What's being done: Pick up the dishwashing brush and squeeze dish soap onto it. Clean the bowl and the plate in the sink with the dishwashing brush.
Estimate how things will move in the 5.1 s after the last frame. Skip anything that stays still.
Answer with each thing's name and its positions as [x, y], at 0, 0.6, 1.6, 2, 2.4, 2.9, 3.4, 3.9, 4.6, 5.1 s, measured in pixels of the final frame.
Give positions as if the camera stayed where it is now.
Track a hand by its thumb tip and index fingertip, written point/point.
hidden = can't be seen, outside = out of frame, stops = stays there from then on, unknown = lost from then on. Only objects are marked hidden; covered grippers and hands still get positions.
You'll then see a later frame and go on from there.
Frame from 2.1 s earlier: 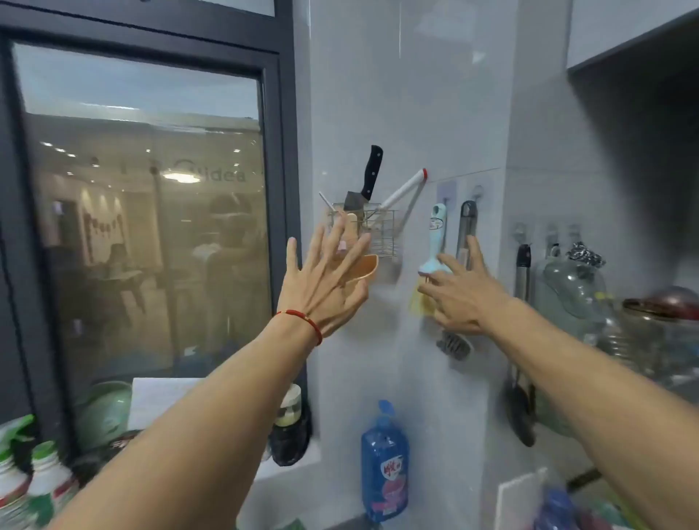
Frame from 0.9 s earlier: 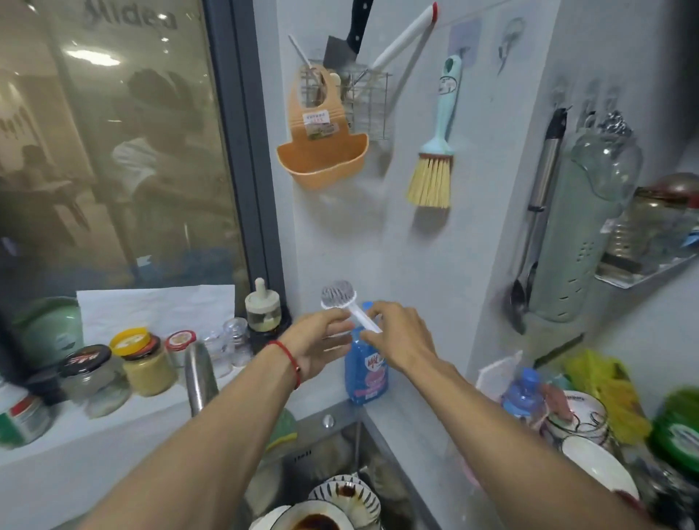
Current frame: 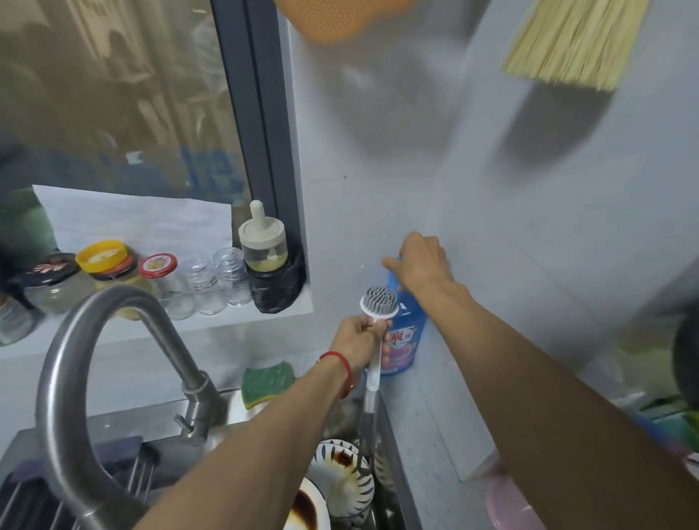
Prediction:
white dishwashing brush with grey handle: [374, 366] [369, 368] [356, 357] [354, 359] [352, 357] [352, 359] [352, 381] [306, 517] outside outside
white shallow bowl with thin dark rim: [306, 509] [306, 509] [306, 509] [306, 509] [306, 509] [306, 509] [306, 509] [306, 509] outside outside
left hand: [382, 323]/[391, 329] [378, 321]/[389, 330] [368, 321]/[379, 331] [369, 322]/[380, 334] [368, 318]/[378, 329] [368, 319]/[380, 328] [365, 328]/[378, 338] [283, 482]/[290, 480] outside outside
right hand: [391, 258]/[405, 258] [415, 308]/[399, 257] [418, 324]/[400, 260] [419, 328]/[400, 262] [427, 318]/[402, 255] [422, 323]/[400, 260] [422, 324]/[400, 255] outside outside/[320, 525] outside

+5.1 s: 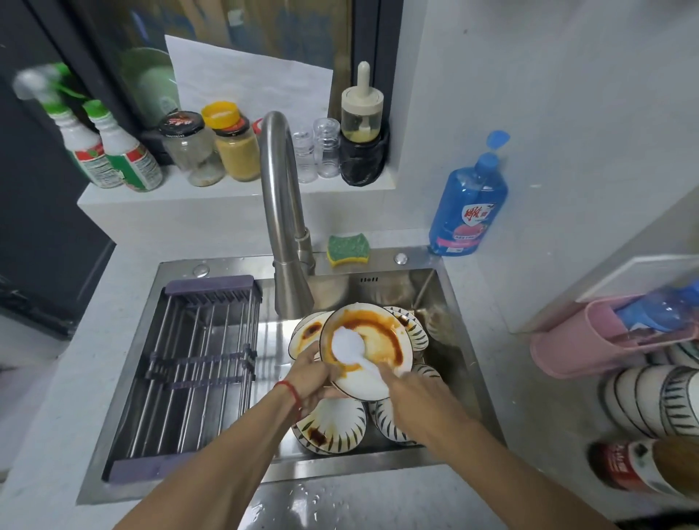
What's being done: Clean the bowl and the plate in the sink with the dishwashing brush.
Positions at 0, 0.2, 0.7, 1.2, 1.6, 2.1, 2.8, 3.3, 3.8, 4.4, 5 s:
white dishwashing brush with grey handle: [374, 370] [373, 355] [372, 341] [376, 370] [391, 366] [404, 368] [422, 388] [378, 376] [371, 370] [400, 372] [370, 372]
white shallow bowl with thin dark rim: [366, 350] [372, 352] [371, 336] [346, 323] [345, 323] [357, 343] [359, 339] [362, 335] [362, 339] [347, 327] [365, 343]
left hand: [339, 382]/[341, 349] [343, 383]/[346, 348] [341, 377]/[345, 336] [321, 369]/[321, 322] [321, 361]/[322, 315] [333, 370]/[330, 328] [323, 324]/[335, 330] [328, 317]/[337, 323] [324, 321]/[339, 327] [322, 306]/[319, 308] [321, 320]/[343, 337]
right hand: [401, 396]/[380, 355] [399, 382]/[379, 342] [402, 365]/[376, 320] [418, 386]/[381, 345] [419, 385]/[396, 353] [429, 384]/[411, 345] [448, 397]/[421, 375] [404, 393]/[380, 351] [392, 393]/[370, 349] [420, 397]/[399, 358] [389, 390]/[364, 350]

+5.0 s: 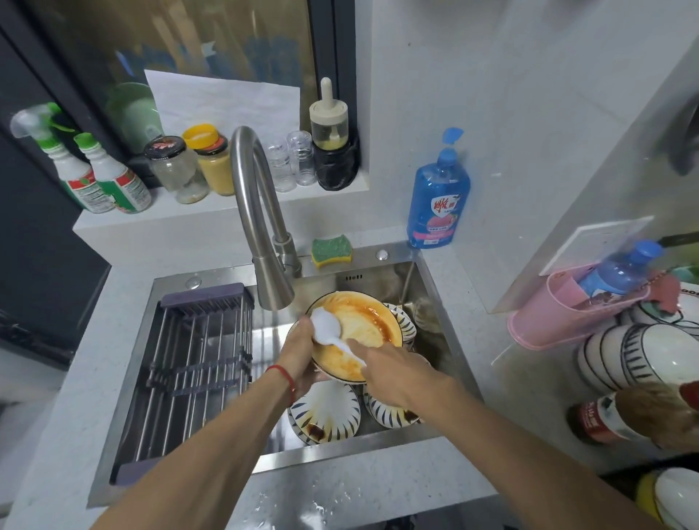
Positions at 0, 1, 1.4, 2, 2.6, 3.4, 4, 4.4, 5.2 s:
white dishwashing brush with grey handle: [353, 355] [407, 317] [411, 324] [369, 335] [387, 333] [398, 352] [400, 369] [383, 371] [403, 348]
white shallow bowl with thin dark rim: [354, 335] [353, 346] [359, 330] [329, 328] [329, 335] [331, 337] [332, 341] [330, 331] [342, 331]
left hand: [306, 313]/[329, 328] [323, 351]/[326, 332] [357, 341]/[340, 324] [333, 331]/[320, 317] [336, 342]/[326, 319] [328, 340]/[315, 322] [335, 336]/[324, 338] [334, 328]/[329, 334] [350, 336]/[330, 322]
right hand: [371, 369]/[347, 336] [383, 356]/[391, 329] [386, 333]/[390, 320] [382, 351]/[370, 321] [392, 342]/[382, 316] [402, 354]/[389, 336] [413, 379]/[401, 351] [405, 394]/[387, 348] [408, 363]/[399, 331]

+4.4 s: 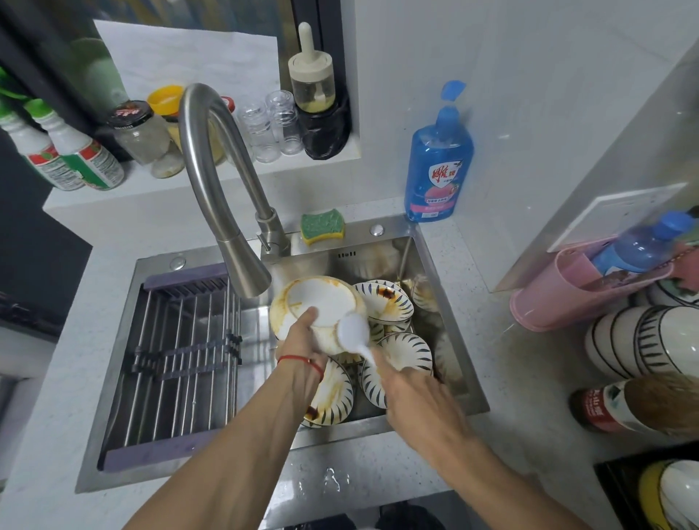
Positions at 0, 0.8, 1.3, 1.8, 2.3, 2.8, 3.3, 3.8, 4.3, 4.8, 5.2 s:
white dishwashing brush with grey handle: [371, 358] [393, 334] [369, 332] [366, 337] [370, 354] [362, 335] [386, 346] [395, 343] [375, 321] [372, 328] [343, 346]
white shallow bowl with thin dark rim: [318, 314] [330, 314] [344, 318] [340, 316] [331, 316] [338, 328] [335, 330] [349, 318] [322, 329] [320, 333] [310, 342]
left hand: [322, 311]/[318, 316] [338, 320]/[317, 305] [353, 332]/[334, 299] [347, 325]/[333, 292] [333, 328]/[322, 298] [343, 337]/[328, 296] [337, 337]/[324, 301] [357, 338]/[336, 312] [327, 347]/[328, 310] [326, 352]/[323, 314] [317, 356]/[317, 319]
right hand: [394, 382]/[375, 335] [398, 350]/[389, 315] [390, 356]/[371, 311] [383, 359]/[369, 316] [387, 375]/[375, 330] [375, 354]/[362, 311] [385, 353]/[379, 326] [374, 317]/[373, 328] [385, 329]/[372, 312] [382, 336]/[370, 318] [361, 353]/[345, 331]

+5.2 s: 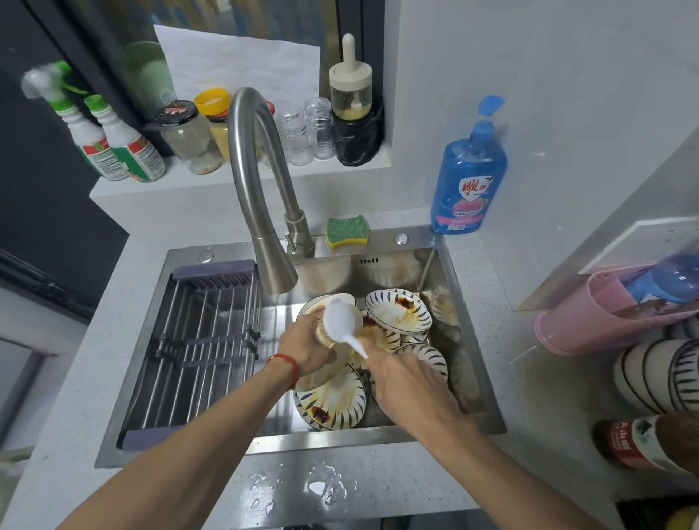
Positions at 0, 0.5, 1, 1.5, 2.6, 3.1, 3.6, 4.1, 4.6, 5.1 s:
white dishwashing brush with grey handle: [362, 351] [370, 340] [349, 349] [309, 351] [324, 371] [353, 364] [387, 350] [400, 349] [385, 352] [367, 315]
white shallow bowl with thin dark rim: [328, 344] [319, 347] [281, 340] [160, 315] [168, 317] stops
white plate with dark striped rim: [331, 399] [331, 399] [331, 399] [331, 399] [331, 399] [331, 399] [335, 397] [317, 363] [352, 341] [361, 331]
left hand: [334, 359]/[336, 322] [309, 364]/[323, 332] [261, 359]/[272, 329] [161, 314]/[145, 300] [164, 311]/[127, 302] [217, 325]/[208, 300] [328, 373]/[347, 352] [286, 329]/[301, 322] [320, 376]/[325, 349] [331, 357]/[340, 320]
right hand: [379, 359]/[365, 336] [380, 349]/[371, 339] [355, 353]/[348, 348] [312, 353]/[310, 340] [325, 370]/[327, 356] [357, 367]/[352, 361] [390, 349]/[384, 343] [406, 353]/[397, 341] [394, 361]/[385, 335] [381, 331]/[367, 296]

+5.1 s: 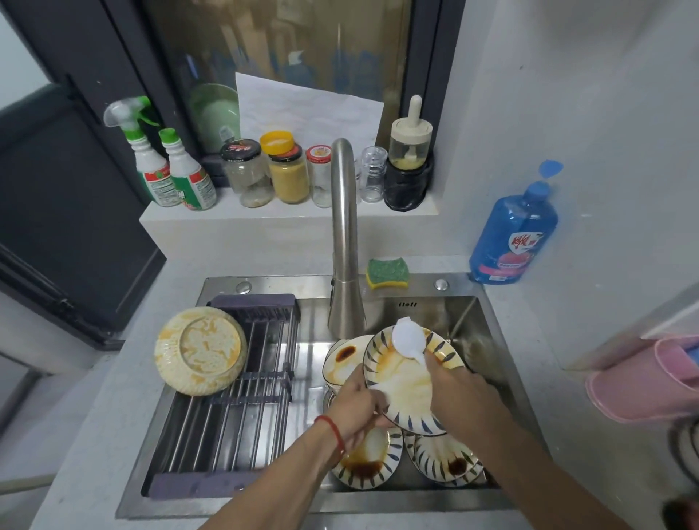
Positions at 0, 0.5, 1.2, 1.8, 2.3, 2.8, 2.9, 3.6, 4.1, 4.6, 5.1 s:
white dishwashing brush with grey handle: [425, 364] [423, 373] [466, 425] [459, 377] [416, 375] [447, 407] [443, 393] [434, 401] [417, 431] [446, 382] [449, 399]
white plate with dark striped rim: [412, 379] [419, 382] [417, 376] [416, 385] [418, 390] [411, 372] [414, 375] [407, 376] [399, 363] [412, 381] [414, 383]
left hand: [385, 407]/[392, 367] [386, 404]/[397, 364] [383, 359]/[397, 372] [388, 402]/[393, 376] [391, 403]/[402, 378] [377, 399]/[384, 383] [377, 404]/[395, 376] [371, 410]/[389, 370] [360, 402]/[381, 363] [370, 412]/[394, 381] [381, 413]/[399, 377]
right hand: [441, 383]/[423, 343] [447, 387]/[420, 350] [482, 431]/[460, 405] [483, 400]/[464, 351] [436, 395]/[422, 348] [472, 418]/[446, 373] [460, 417]/[441, 366] [451, 425]/[434, 374] [442, 451]/[420, 401] [466, 403]/[447, 353] [469, 424]/[450, 370]

